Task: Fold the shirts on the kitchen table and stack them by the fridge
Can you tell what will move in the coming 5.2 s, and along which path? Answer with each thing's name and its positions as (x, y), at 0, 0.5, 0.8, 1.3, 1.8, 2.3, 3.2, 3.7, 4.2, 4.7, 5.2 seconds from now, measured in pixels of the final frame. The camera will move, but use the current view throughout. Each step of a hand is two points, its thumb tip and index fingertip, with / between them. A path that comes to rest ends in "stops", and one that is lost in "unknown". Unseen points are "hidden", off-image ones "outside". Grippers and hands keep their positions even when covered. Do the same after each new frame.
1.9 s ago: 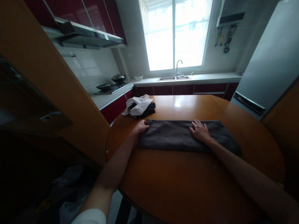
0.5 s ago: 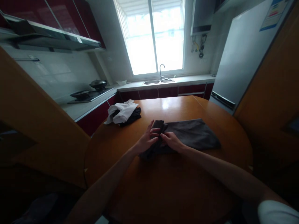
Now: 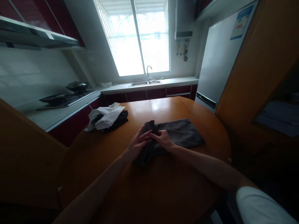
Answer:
dark gray shirt: (169, 137) (167, 138) (172, 132) (181, 132) (181, 133) (181, 132) (179, 134) stops
left hand: (149, 142)/(145, 125) (143, 135)/(143, 128) (150, 139)/(151, 137) (161, 153)/(166, 144) (161, 153)/(167, 146) (161, 153)/(168, 147) (161, 153)/(167, 147) (169, 126)/(169, 120) (173, 139)/(174, 130) (165, 147)/(173, 142) (169, 138)/(171, 133)
right hand: (149, 134)/(151, 136) (159, 126)/(161, 131) (174, 115)/(175, 119) (185, 116)/(188, 119) (188, 121)/(191, 123) (187, 115)/(188, 117) (180, 121)/(182, 116) stops

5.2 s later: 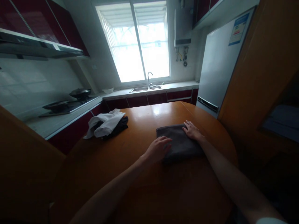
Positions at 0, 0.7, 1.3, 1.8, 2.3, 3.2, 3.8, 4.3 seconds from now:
dark gray shirt: (179, 143) (179, 143) (179, 143) (179, 143) (181, 143) (182, 134) (195, 116) (194, 115)
left hand: (170, 146)/(173, 141) (174, 144)/(173, 133) (166, 138)/(166, 131) (178, 150)/(179, 141) (156, 130)/(159, 129) (154, 129)/(156, 129) stops
right hand: (183, 128)/(183, 123) (183, 128)/(184, 122) (183, 128)/(183, 123) (183, 128)/(184, 122) (189, 124)/(191, 126) (188, 117)/(188, 119) (201, 106)/(199, 109) (200, 104)/(202, 105)

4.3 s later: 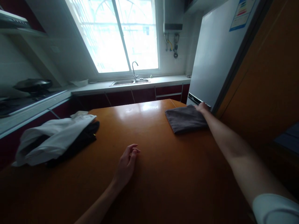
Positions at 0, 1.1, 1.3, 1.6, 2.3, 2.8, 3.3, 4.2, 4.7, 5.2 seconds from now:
white T-shirt: (56, 138) (56, 138) (56, 138) (56, 138) (56, 138) (64, 136) (48, 137) (90, 144) (114, 142) (123, 142)
left hand: (136, 149)/(137, 147) (137, 150)/(141, 148) (138, 151)/(142, 150) (141, 154)/(144, 151) (113, 138)/(115, 134) (48, 157)/(15, 163) (72, 139)/(79, 130) (105, 151)/(106, 150) (111, 149)/(114, 140) (115, 158)/(118, 153)
right hand: (193, 106)/(195, 106) (167, 121)/(168, 116) (155, 131)/(155, 126) (153, 140)/(154, 135) (155, 140)/(155, 135) (155, 140)/(156, 135) (155, 140)/(155, 135) (135, 158)/(130, 153) (163, 134)/(160, 133) (145, 145)/(147, 146)

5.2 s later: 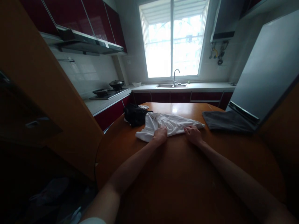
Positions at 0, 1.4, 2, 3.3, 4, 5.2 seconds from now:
white T-shirt: (167, 125) (169, 134) (172, 141) (168, 141) (183, 144) (184, 154)
left hand: (164, 131)/(165, 129) (169, 138)/(166, 138) (170, 132)/(172, 129) (165, 128)/(162, 124) (170, 131)/(170, 131) (155, 131)/(154, 130)
right hand: (184, 130)/(185, 132) (186, 133)/(184, 128) (205, 124)/(209, 118) (174, 141)/(175, 142) (197, 127)/(197, 129) (200, 129)/(196, 129)

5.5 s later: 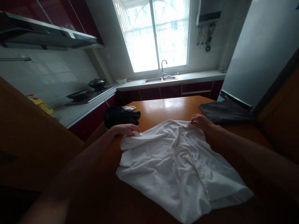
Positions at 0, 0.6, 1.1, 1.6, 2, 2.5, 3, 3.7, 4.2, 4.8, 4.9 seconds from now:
white T-shirt: (180, 165) (177, 147) (176, 136) (175, 136) (174, 134) (173, 133) (177, 149) (178, 152) (182, 158) stops
black garment: (120, 116) (120, 116) (120, 116) (114, 117) stops
left hand: (136, 134)/(138, 132) (151, 117)/(151, 113) (147, 114)/(147, 111) (129, 119)/(129, 117) (147, 128)/(148, 126) (145, 132)/(145, 132) unknown
right hand: (191, 122)/(192, 123) (190, 114)/(192, 112) (187, 110)/(188, 108) (191, 121)/(190, 121) (191, 135)/(192, 138) (202, 151)/(202, 153) (247, 206)/(244, 204) (204, 181)/(202, 176) (263, 161)/(263, 161) (264, 173)/(260, 167) (254, 174)/(250, 169)

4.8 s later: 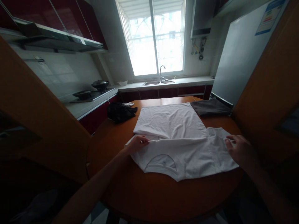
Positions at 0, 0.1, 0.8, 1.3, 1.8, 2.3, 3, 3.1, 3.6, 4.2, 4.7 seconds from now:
white T-shirt: (175, 140) (175, 140) (173, 140) (172, 145) (171, 145) (168, 145) (168, 146) (168, 146) (167, 145) (165, 135) (165, 135)
left hand: (150, 142)/(149, 143) (147, 138)/(146, 139) (117, 140)/(116, 135) (140, 174)/(142, 158) (135, 144)/(135, 136) (145, 149)/(147, 138) (149, 121)/(149, 118) (148, 118)/(149, 116) (148, 116)/(146, 113) (156, 131)/(158, 125) (160, 155)/(164, 143)
right hand: (227, 140)/(226, 138) (221, 141)/(220, 140) (194, 155)/(190, 155) (195, 175)/(187, 158) (200, 147)/(197, 138) (190, 152)/(187, 139) (185, 122)/(185, 118) (186, 117)/(187, 115) (183, 115)/(185, 112) (171, 127)/(169, 122) (172, 152)/(167, 141)

